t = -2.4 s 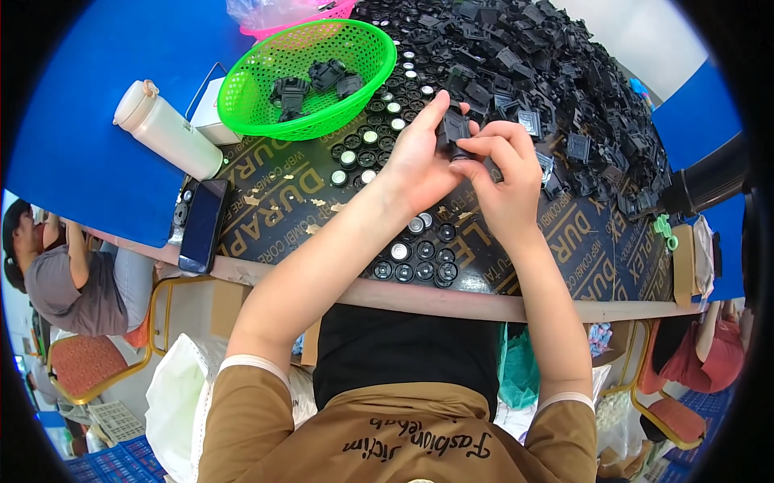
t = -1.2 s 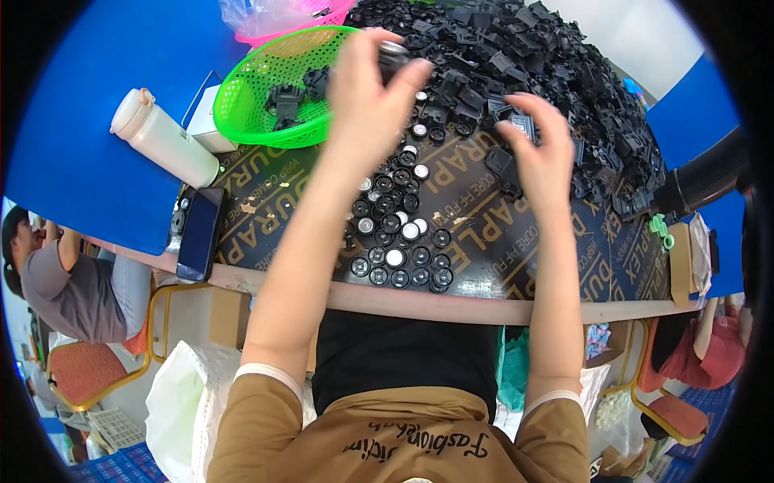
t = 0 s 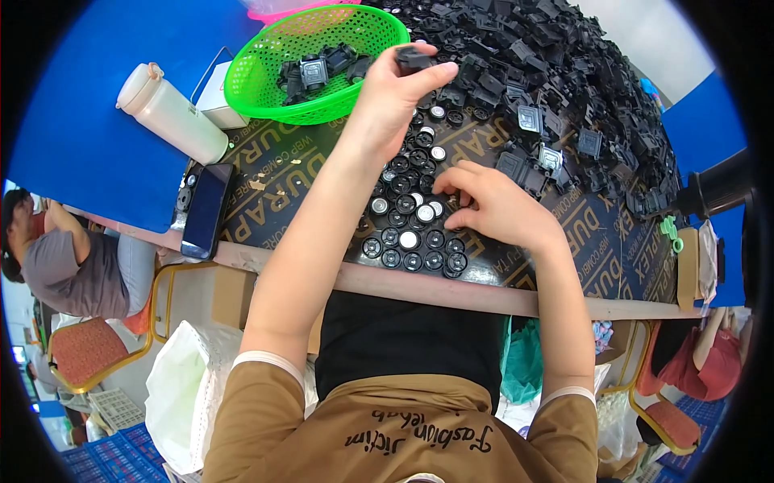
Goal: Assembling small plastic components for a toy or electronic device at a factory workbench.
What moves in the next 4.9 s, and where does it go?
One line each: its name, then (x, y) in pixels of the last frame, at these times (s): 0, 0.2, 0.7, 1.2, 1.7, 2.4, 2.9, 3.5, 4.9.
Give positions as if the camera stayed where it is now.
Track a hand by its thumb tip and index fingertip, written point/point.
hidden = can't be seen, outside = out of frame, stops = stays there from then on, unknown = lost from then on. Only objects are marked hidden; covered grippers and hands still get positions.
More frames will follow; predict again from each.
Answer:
black plastic toy chassis: (414, 60) (423, 66) (449, 94) (475, 125) (476, 124) (486, 138) (453, 114) (466, 120) (309, 74)
small black toy wheel: hidden hidden (500, 122) (485, 125) (498, 131) (494, 140) hidden hidden hidden
small black toy wheel: hidden hidden hidden hidden hidden hidden (487, 135) (473, 144) hidden
left hand: (453, 65)/(436, 50) (460, 71)/(445, 60) (471, 113)/(456, 87) (474, 145)/(475, 113) (474, 148)/(474, 112) (490, 154)/(488, 120) (436, 76)/(463, 86) (444, 83)/(471, 93) (497, 118)/(495, 106)
right hand: (452, 224)/(443, 191) (449, 215)/(438, 196) (500, 137)/(502, 121) (497, 137)/(494, 121) (503, 128)/(501, 120) (496, 132)/(499, 137) (486, 141)/(485, 125) (476, 151)/(482, 136) (523, 113)/(516, 92)

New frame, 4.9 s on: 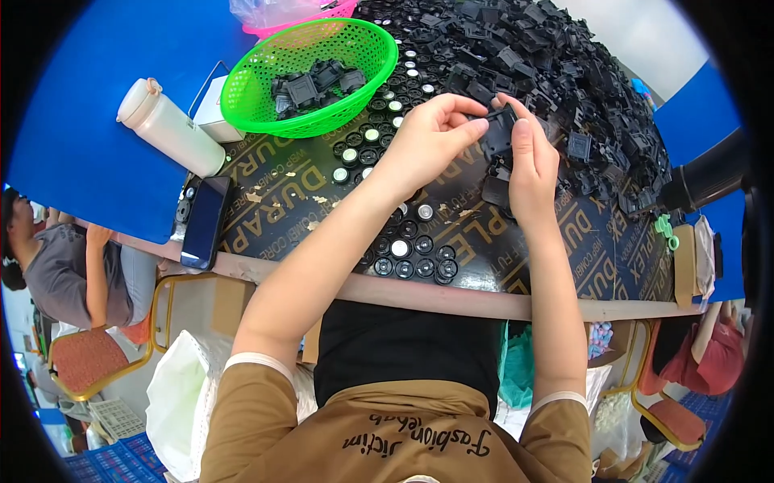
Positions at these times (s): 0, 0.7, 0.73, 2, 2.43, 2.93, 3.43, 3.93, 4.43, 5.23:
black plastic toy chassis: (498, 130) (470, 119) (471, 122) (426, 96) (464, 141) (489, 185) (439, 120) (452, 132) (454, 135) hidden
small black toy wheel: hidden hidden hidden hidden (480, 142) (453, 116) (425, 91) hidden hidden hidden
small black toy wheel: hidden hidden hidden hidden (501, 144) (509, 171) (503, 147) (460, 158) (462, 151) hidden
left hand: (484, 127)/(483, 116) (451, 87)/(479, 96) (444, 83)/(480, 94) (449, 113)/(433, 87) (463, 158)/(461, 127) (470, 195)/(478, 166) (436, 74)/(454, 89) (432, 94)/(461, 105) (435, 105)/(448, 107) (440, 105)/(449, 97)
right hand: (509, 121)/(503, 101) (478, 135)/(477, 106) (477, 135)/(477, 106) (433, 215)/(424, 199) (483, 146)/(482, 123) (485, 181)/(498, 168) (491, 145)/(494, 120) (465, 164)/(471, 150) (462, 154)/(462, 119) (450, 150)/(443, 132)

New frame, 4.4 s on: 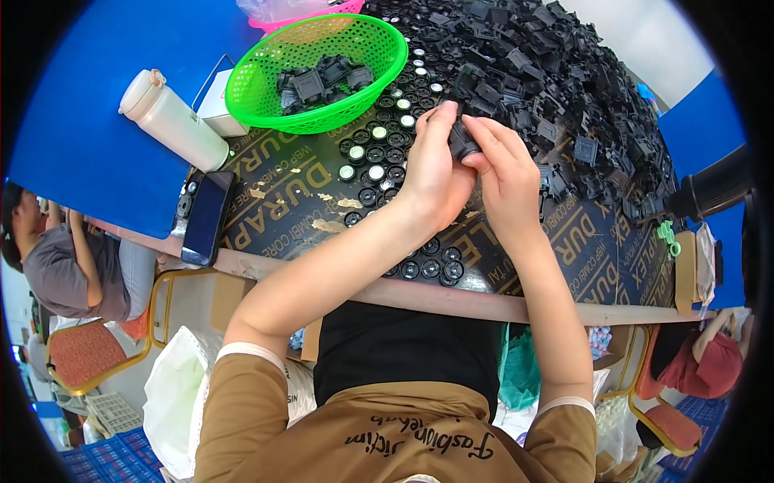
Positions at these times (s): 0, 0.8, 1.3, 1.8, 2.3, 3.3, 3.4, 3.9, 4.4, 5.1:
black plastic toy chassis: hidden hidden hidden (462, 100) (453, 156) (463, 175) (462, 175) (470, 172) (435, 129) (458, 136)
small black toy wheel: hidden hidden hidden (473, 143) (476, 156) (481, 172) (480, 173) (480, 164) hidden hidden
small black toy wheel: hidden hidden hidden (472, 170) hidden hidden hidden hidden (496, 144) (466, 163)
left hand: (442, 105)/(455, 108) (447, 105)/(455, 97) (465, 118)/(449, 93) (468, 120)/(470, 88) (460, 180)/(458, 147) (465, 197)/(465, 159) (463, 198)/(465, 161) (481, 198)/(478, 168) (443, 95)/(461, 104) (441, 101)/(467, 107)
right hand: (469, 155)/(470, 120) (455, 151)/(448, 132) (449, 177)/(452, 163) (480, 137)/(466, 146) (484, 154)/(483, 141) (486, 170)/(489, 158) (483, 173)/(487, 161) (485, 164)/(479, 156) (499, 145)/(492, 123) (471, 169)/(472, 157)

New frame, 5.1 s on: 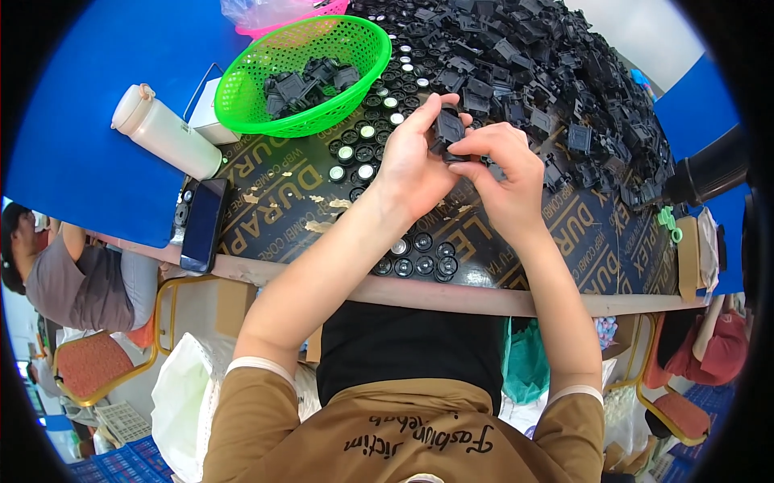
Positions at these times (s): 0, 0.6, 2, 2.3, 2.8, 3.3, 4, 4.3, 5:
black plastic toy chassis: hidden hidden (387, 103) (387, 103) (401, 108) (440, 143) (457, 183) (429, 115) (433, 141)
small black toy wheel: hidden hidden hidden hidden hidden (468, 141) (464, 177) hidden hidden
small black toy wheel: hidden hidden hidden hidden hidden hidden hidden (489, 140) (439, 162)
left hand: (428, 96)/(456, 101) (419, 106)/(423, 97) (412, 92)/(412, 83) (412, 87)/(410, 81) (422, 103)/(417, 84) (452, 158)/(451, 125) (447, 194)/(453, 163) (448, 111)/(436, 104) (410, 97)/(438, 109)
right hand: (462, 163)/(461, 151) (454, 157)/(450, 122) (433, 171)/(422, 148) (421, 180)/(419, 161) (431, 163)/(430, 151) (472, 141)/(468, 126) (466, 170)/(471, 165) (488, 131)/(485, 109) (444, 164)/(449, 132)

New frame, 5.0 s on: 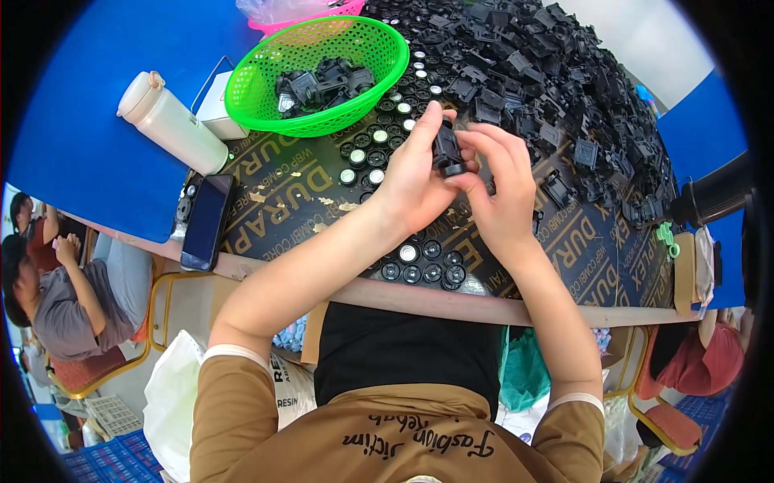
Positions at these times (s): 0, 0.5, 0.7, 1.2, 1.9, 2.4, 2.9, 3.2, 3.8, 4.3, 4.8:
black plastic toy chassis: (446, 149) (422, 71) (350, 60) hidden hidden hidden hidden hidden hidden hidden hidden
black plastic toy chassis: hidden (514, 185) (514, 185) (491, 136) (421, 103) (424, 106) (430, 116) (435, 127) (442, 136) (452, 160) (456, 173)
small black toy wheel: hidden hidden hidden hidden hidden hidden hidden hidden (483, 145) (472, 156) (467, 171)
left hand: (427, 104)/(453, 117) (442, 74)/(424, 61) (385, 60)/(357, 29) (495, 182)/(491, 111) (444, 126)/(433, 94) (442, 130)/(436, 100) (443, 138)/(441, 110) (446, 145)/(443, 118) (448, 155)/(446, 123) (453, 174)/(456, 147) (454, 182)/(453, 162)
right hand: (457, 173)/(465, 141) (509, 138)/(502, 119) (526, 167)/(526, 161) (499, 147)/(504, 127) (438, 200)/(427, 177) (441, 203)/(426, 174) (425, 213)/(425, 188) (420, 214)/(416, 192) (494, 137)/(481, 141) (471, 158)/(475, 148) (469, 165)/(454, 153)

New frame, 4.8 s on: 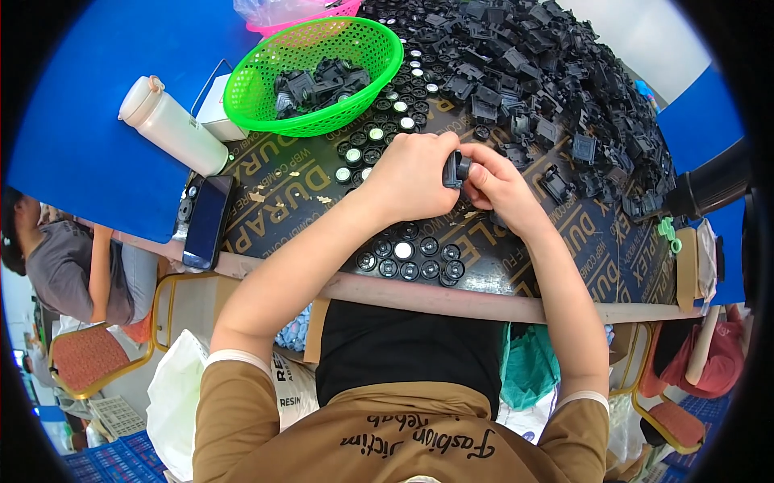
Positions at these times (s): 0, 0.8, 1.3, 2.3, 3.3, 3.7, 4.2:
black plastic toy chassis: (452, 170) (448, 136) (424, 125) (456, 148) hidden hidden hidden
black plastic toy chassis: hidden hidden hidden hidden (521, 155) (523, 158) (516, 122)
small black toy wheel: (463, 168) (452, 118) (432, 104) hidden hidden hidden hidden
small black toy wheel: hidden (497, 161) (482, 157) (458, 173) hidden hidden hidden
left hand: (450, 179)/(449, 160) (461, 139)/(454, 111) (412, 93)/(439, 104) (437, 117)/(463, 125) (519, 170)/(514, 144) (515, 175)/(519, 142) (525, 140)/(518, 117)
right hand: (465, 162)/(451, 151) (486, 158)/(485, 148) (474, 166)/(477, 137) (457, 180)/(475, 157) (441, 200)/(436, 179) (439, 194)/(431, 176) (424, 206)/(422, 184)

